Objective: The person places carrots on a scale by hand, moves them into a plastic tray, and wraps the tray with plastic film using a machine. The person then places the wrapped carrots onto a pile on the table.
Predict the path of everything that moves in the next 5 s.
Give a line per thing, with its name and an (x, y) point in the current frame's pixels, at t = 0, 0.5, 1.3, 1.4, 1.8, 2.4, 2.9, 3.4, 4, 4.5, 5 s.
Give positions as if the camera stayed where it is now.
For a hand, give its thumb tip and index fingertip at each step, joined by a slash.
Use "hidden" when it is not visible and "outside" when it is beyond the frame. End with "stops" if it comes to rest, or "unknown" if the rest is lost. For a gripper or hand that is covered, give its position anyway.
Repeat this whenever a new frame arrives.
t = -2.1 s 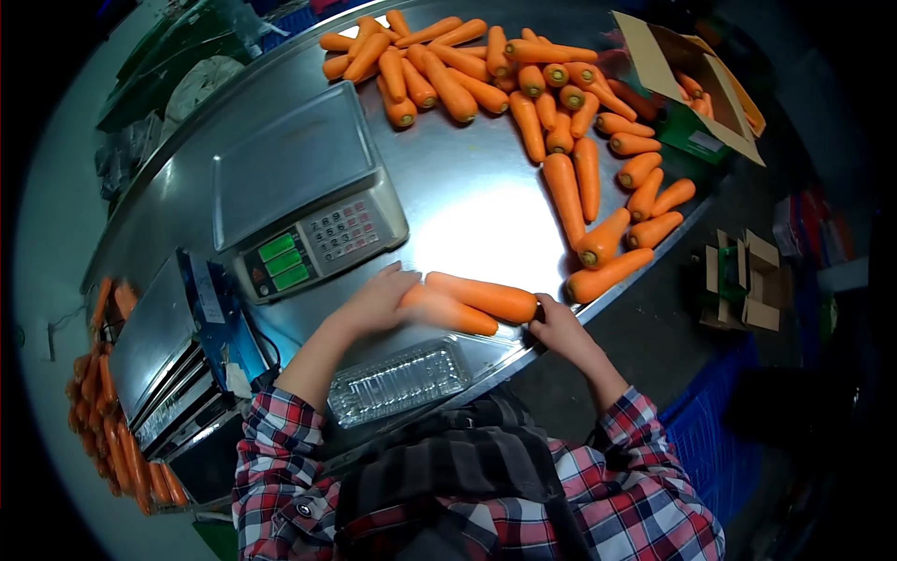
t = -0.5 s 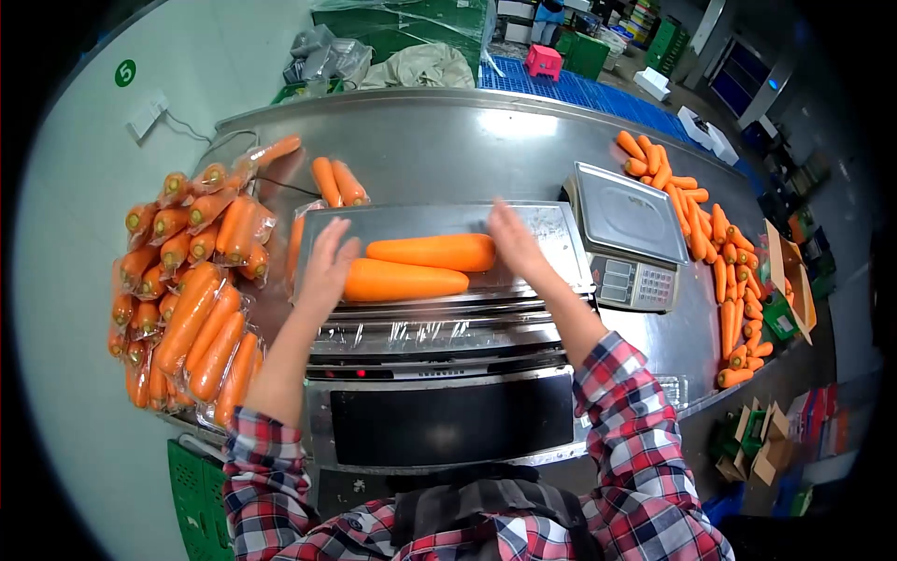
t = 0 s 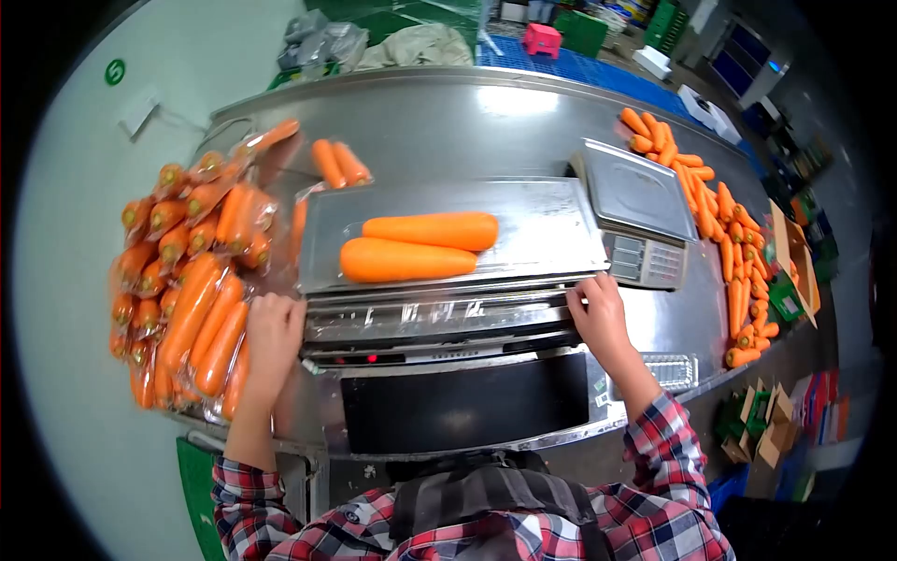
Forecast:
clear tray with two carrots: (418, 247) (418, 247) (419, 247) (419, 248) (418, 262) (434, 419) (484, 485) (458, 495) (418, 465) (127, 220) (182, 305)
sheet of plastic film: (437, 314) (429, 310) (427, 251) (425, 252) (420, 264) (434, 417) (481, 479) (458, 490) (417, 462) (126, 220) (182, 305)
left hand: (303, 302)/(297, 309) (323, 308)/(318, 320) (355, 220)/(350, 219) (355, 219)/(347, 225) (336, 245)/(332, 266) (344, 429)/(345, 438) (376, 509)/(391, 478) (458, 461)/(495, 452) (332, 437)/(364, 448) (106, 276)/(113, 270) (144, 314)/(157, 308)
right hand: (569, 288)/(576, 291) (536, 301)/(543, 308) (500, 220)/(505, 226) (501, 224)/(507, 231) (508, 243)/(517, 251) (521, 387)/(526, 382) (476, 436)/(465, 441) (514, 401)/(479, 411) (483, 401)/(458, 403) (467, 388)/(448, 390) (481, 406)/(466, 404)

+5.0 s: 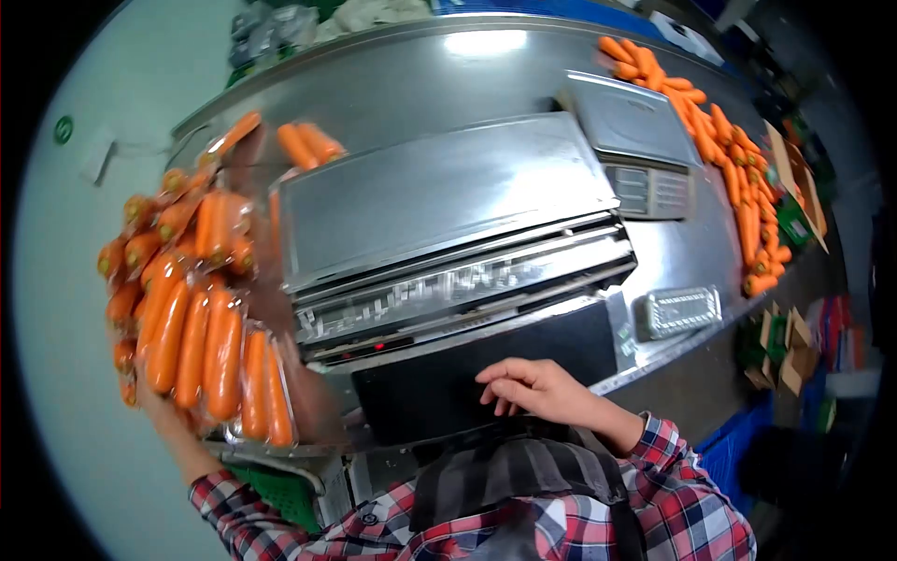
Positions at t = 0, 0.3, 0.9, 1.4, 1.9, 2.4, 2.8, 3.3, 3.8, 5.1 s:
clear plastic tray: hidden (693, 309) (708, 301) (710, 259) (709, 253) (708, 259) stops
carrot: hidden (731, 182) (731, 182) (731, 182) (742, 174) (725, 236) (702, 260) (700, 261) (700, 261) (693, 275)
carrot: hidden hidden (750, 224) (750, 224) (750, 224) (750, 224) (751, 226) (775, 238) (758, 321) (704, 259)
left hand: (139, 359)/(151, 348) (170, 338)/(172, 327) (712, 326)/(713, 311) (702, 272)/(710, 262) (709, 261)/(711, 251) (727, 233)/(707, 217) (699, 267)/(695, 244) (759, 266)/(752, 233) (774, 314)/(765, 317) (693, 269)/(679, 255)
right hand: (503, 381)/(486, 380) (668, 338)/(664, 320) (691, 335)/(691, 329) (742, 199)/(743, 197) (743, 184)/(745, 185) (746, 243)/(734, 241) (754, 214)/(762, 205) (784, 234)/(788, 214) (759, 356)/(752, 353) (733, 260)/(726, 254)

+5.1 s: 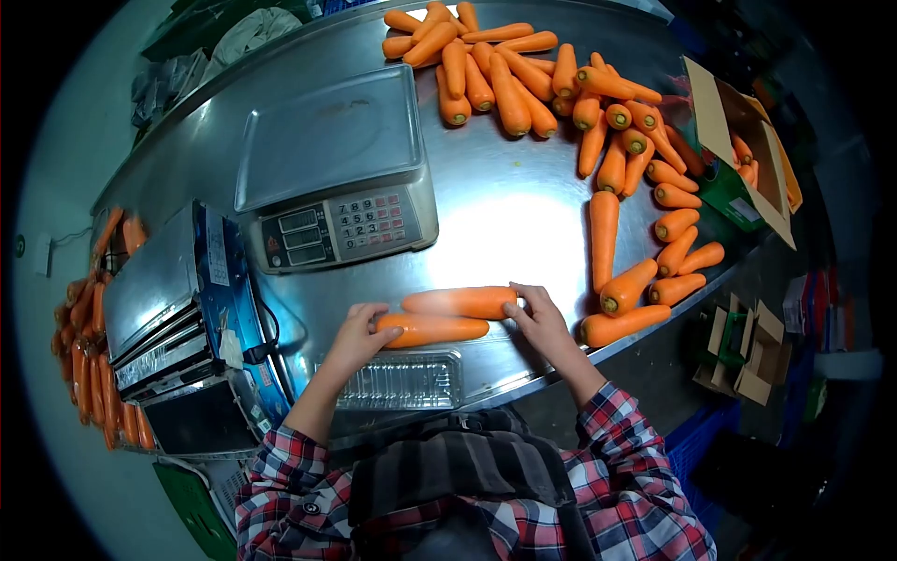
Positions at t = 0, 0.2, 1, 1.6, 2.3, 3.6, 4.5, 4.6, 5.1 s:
clear plastic tray: (443, 314) (441, 316) (151, 316) (123, 323) (124, 321) (124, 323) (166, 423) (172, 429) (187, 478)
carrot: (429, 330) (427, 330) (149, 326) (125, 331) (123, 331) (124, 334) (168, 433) (174, 439) (194, 497)
carrot: (461, 302) (456, 304) (161, 291) (126, 307) (127, 305) (125, 310) (165, 413) (170, 417) (183, 476)
sheet of plastic film: hidden hidden hidden (140, 365) (139, 365) (131, 322) (166, 422) (171, 428) (160, 472)
left hand: (397, 331)/(386, 308) (394, 329)/(386, 307) (122, 336)/(122, 318) (108, 336)/(110, 326) (115, 375)/(113, 378) (107, 311)/(108, 311) (147, 419)/(150, 425) (150, 428)/(154, 436) (156, 498)/(160, 478)
right hand: (509, 306)/(513, 290) (511, 303)/(510, 301) (183, 283)/(191, 282) (135, 317)/(122, 293) (168, 351)/(171, 352) (133, 294)/(142, 297) (167, 409)/(174, 406) (177, 408)/(182, 403) (136, 445)/(141, 444)

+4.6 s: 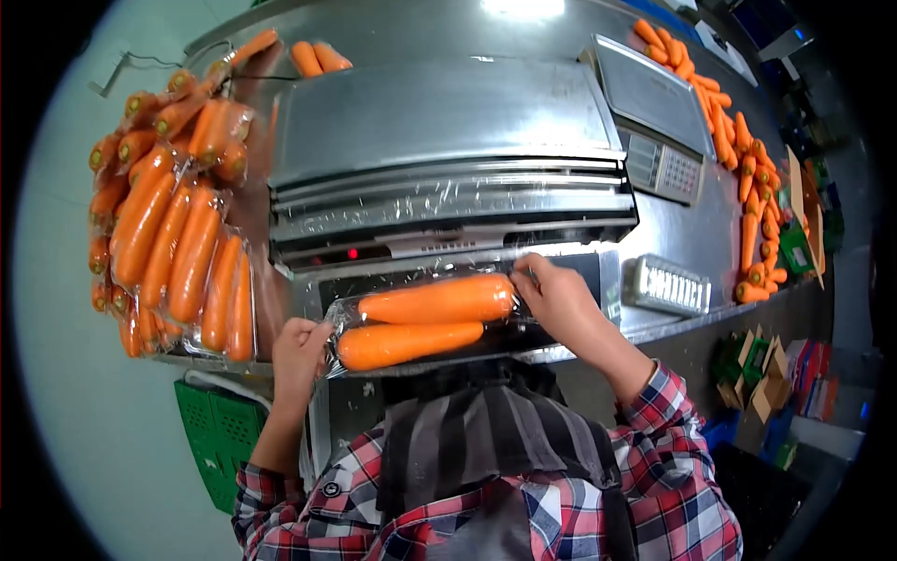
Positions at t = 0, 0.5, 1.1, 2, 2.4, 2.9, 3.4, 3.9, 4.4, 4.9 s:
clear plastic tray: (423, 324) (480, 405) (439, 419) (60, 194) hidden hidden hidden hidden hidden hidden
carrot: (408, 344) (457, 444) (425, 445) (57, 204) hidden hidden hidden hidden hidden hidden
carrot: (437, 300) (490, 402) (456, 401) (62, 187) hidden hidden hidden hidden hidden hidden
sheet of plastic film: (423, 321) (475, 400) (433, 412) (60, 194) hidden hidden hidden hidden hidden hidden
clear plastic tray: hidden hidden hidden hidden (679, 288) (667, 287) (688, 287) (650, 295) (646, 286) (628, 278)
carrot: (757, 273) (757, 273) (757, 273) (757, 273) (757, 273) (757, 273) (757, 273) (767, 272) (769, 218) (726, 133)
left hand: (320, 326)/(318, 342) (353, 472)/(373, 423) (408, 371)/(462, 383) (74, 257)/(82, 242) (141, 211)/(143, 210) (166, 135)/(161, 122) (684, 308)/(695, 291) (662, 303)/(668, 293) (690, 298)/(697, 289) (687, 295)/(695, 287)
right hand: (520, 279)/(526, 272) (528, 330)/(511, 331) (500, 343)/(462, 356) (524, 274)/(501, 288) (664, 289)/(660, 279) (673, 312)/(680, 310) (708, 305)/(708, 300) (761, 259)/(771, 253) (775, 239)/(783, 225) (732, 164)/(738, 143)

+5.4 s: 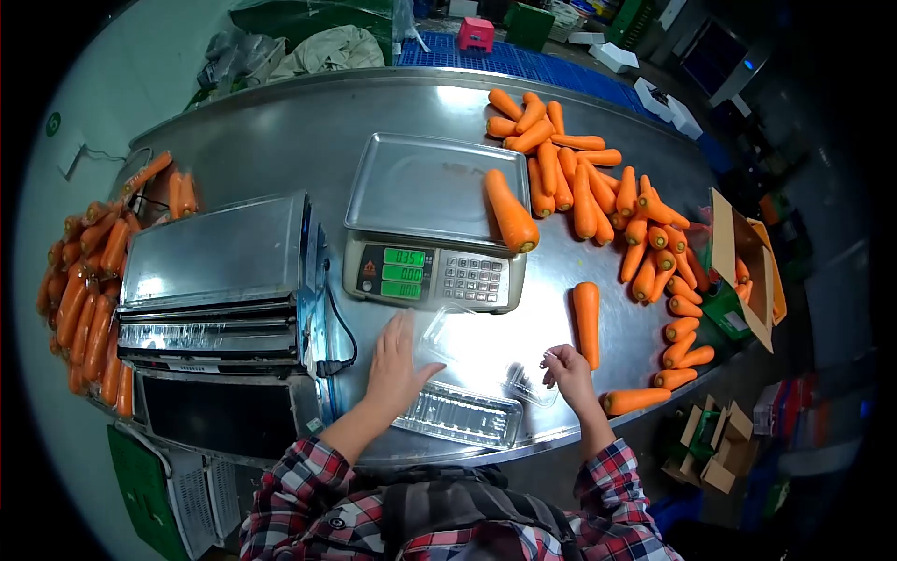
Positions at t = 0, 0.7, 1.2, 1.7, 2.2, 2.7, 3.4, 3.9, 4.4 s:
clear plastic tray: (484, 358) (444, 421) (487, 415) (487, 415) (493, 394) (475, 382) (418, 383) (430, 404) (418, 377)
carrot: (510, 210) (515, 207) (696, 261) hidden hidden hidden hidden hidden hidden
carrot: (586, 323) (586, 323) (586, 323) (586, 323) (586, 323) (586, 323) (585, 310) (500, 200) (506, 207)
left hand: (435, 368)/(415, 328) (393, 380)/(393, 380) (393, 383)/(392, 380) (392, 392)/(395, 408) (409, 392)/(404, 371) (484, 344)/(477, 328) (423, 363)/(418, 381) (414, 387)/(416, 381) (416, 375)/(409, 363)
right hand: (546, 359)/(545, 359) (508, 243)/(537, 217) (701, 291)/(685, 285) (696, 291)/(689, 290) (589, 385)/(591, 374) (597, 380)/(602, 382) (578, 320)/(598, 298) (515, 226)/(522, 195) (520, 387)/(511, 377)

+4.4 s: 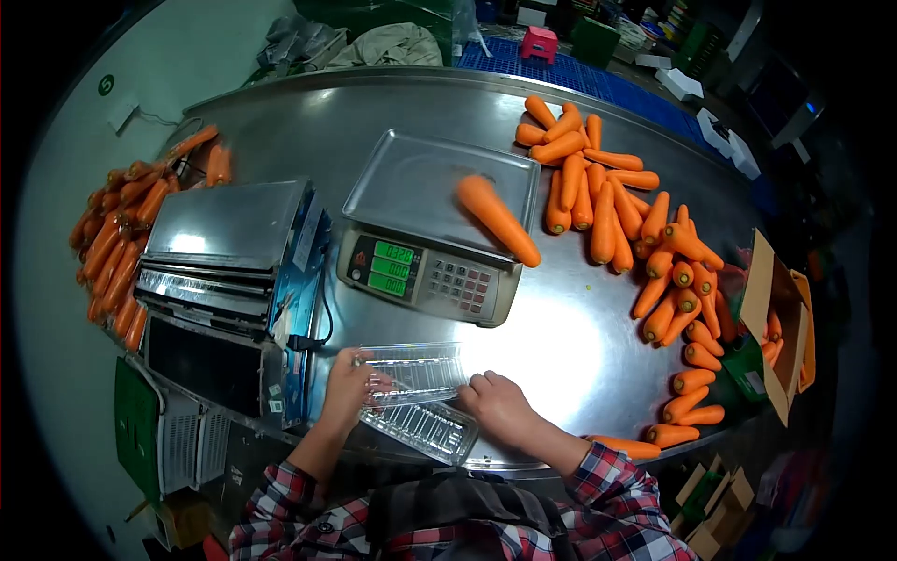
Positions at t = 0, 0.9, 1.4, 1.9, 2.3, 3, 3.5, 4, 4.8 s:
clear plastic tray: (406, 374) (433, 392) (411, 405) (413, 417) (429, 364) (476, 385) (469, 384) (462, 384) (457, 389)
carrot: (498, 219) (498, 219) (498, 219) (506, 213) (521, 221) (513, 387) (504, 389) (501, 389) (488, 388)
carrot: (678, 324) (678, 324) (678, 324) (678, 324) (678, 324) (678, 324) (678, 324) (671, 344) (660, 370)
left hand: (369, 366)/(369, 354) (368, 382)/(373, 354) (370, 413)/(376, 403) (364, 446)/(367, 441) (405, 387)/(433, 381) (494, 395)/(513, 362) (483, 396)/(506, 359) (482, 396)/(505, 358) (470, 385)/(495, 351)
right hand: (471, 406)/(465, 393) (429, 427)/(441, 424) (437, 423)/(438, 395) (516, 256)/(538, 231) (532, 260)/(550, 235) (543, 408)/(550, 383) (660, 349)/(656, 354) (656, 356)/(639, 364) (700, 360)/(713, 359)

